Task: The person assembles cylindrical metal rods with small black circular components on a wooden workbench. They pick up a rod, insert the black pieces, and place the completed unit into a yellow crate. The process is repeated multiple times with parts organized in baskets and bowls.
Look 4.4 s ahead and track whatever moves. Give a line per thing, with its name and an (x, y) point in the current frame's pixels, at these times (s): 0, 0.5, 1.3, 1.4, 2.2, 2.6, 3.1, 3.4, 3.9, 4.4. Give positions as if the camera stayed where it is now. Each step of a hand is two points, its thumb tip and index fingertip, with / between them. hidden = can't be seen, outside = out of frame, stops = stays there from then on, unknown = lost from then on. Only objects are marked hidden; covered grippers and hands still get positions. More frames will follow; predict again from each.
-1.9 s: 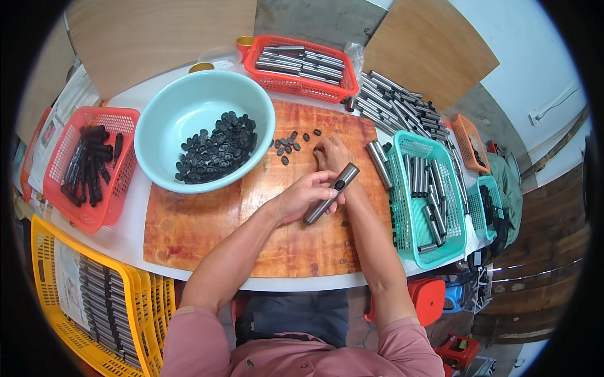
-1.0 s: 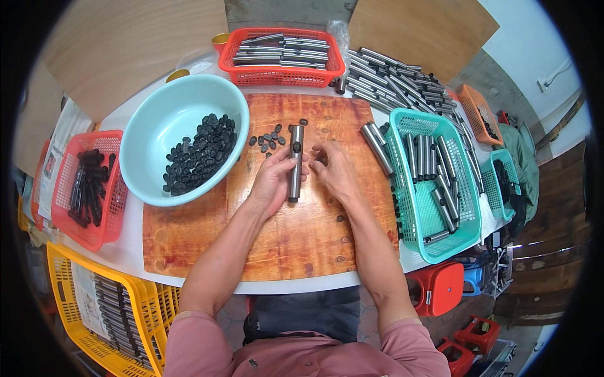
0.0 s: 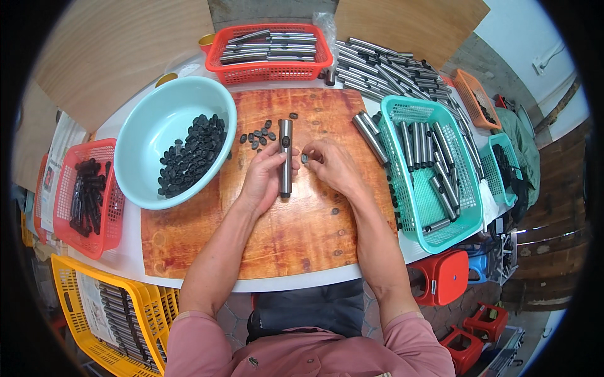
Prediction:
metal tube with oval hole: (286, 158) (286, 159) (288, 169) (286, 170) (288, 183) (292, 176) (294, 174) (291, 165) (287, 168) (288, 169)
black oval button: (305, 158) (307, 144) (292, 153) (292, 154) hidden hidden (301, 160) (299, 165) hidden hidden
left hand: (285, 152)/(290, 143) (282, 149)/(291, 141) (286, 147)/(294, 144) (285, 148)/(295, 147) (291, 153)/(304, 166) (295, 154)/(306, 166) (300, 164)/(308, 165) (294, 171)/(293, 154) (290, 174)/(291, 158) (292, 176)/(292, 161)
right hand: (308, 163)/(311, 151) (310, 153)/(314, 143) (296, 160)/(298, 148) (296, 158)/(299, 144) (295, 150)/(299, 136) (303, 144)/(307, 125) (309, 142)/(307, 128) (308, 147)/(305, 139) (308, 159)/(301, 146) (309, 161)/(302, 146)

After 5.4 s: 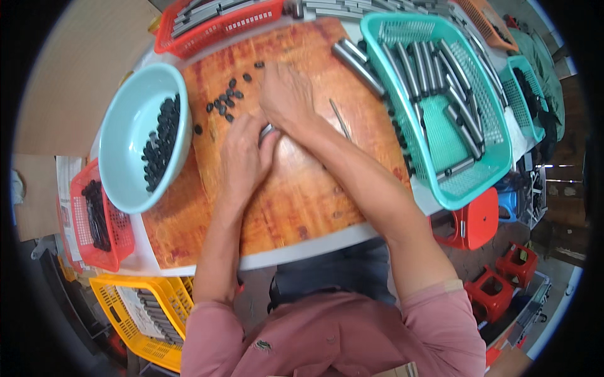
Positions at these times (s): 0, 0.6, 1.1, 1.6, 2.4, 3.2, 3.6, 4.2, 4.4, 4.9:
metal tube with oval hole: (265, 132) (249, 202) (146, 324) (172, 341) stops
left hand: (275, 133)/(268, 125) (244, 184)/(256, 188) (145, 322)/(140, 319) (176, 340)/(178, 341) (179, 339)/(178, 340) (180, 340)/(178, 341) (177, 341)/(175, 341) (180, 343)/(176, 342) (180, 343)/(177, 342) (164, 343)/(162, 345)
right hand: (269, 85)/(271, 77) (291, 50)/(292, 62) (288, 46)/(293, 53) (294, 46)/(299, 51) (308, 41)/(311, 41) stops

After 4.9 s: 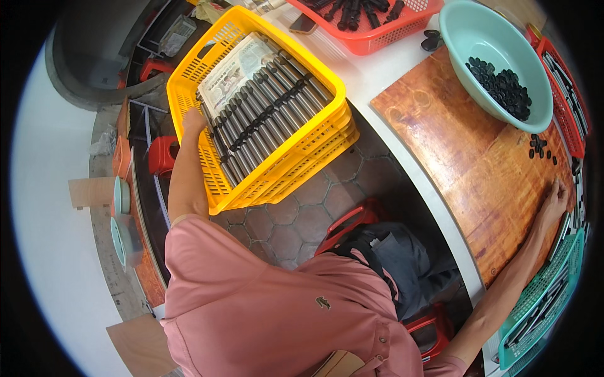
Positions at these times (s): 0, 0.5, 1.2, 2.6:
metal tube with oval hole: (558, 239) (558, 239) (558, 239) (548, 156)
left hand: (202, 115)/(197, 113) (260, 40)/(258, 26) (541, 177)/(545, 173) (544, 136)/(550, 151)
right hand: (557, 180)/(556, 181) (552, 178)/(551, 178) (558, 200)/(563, 201) (547, 178)/(560, 169)

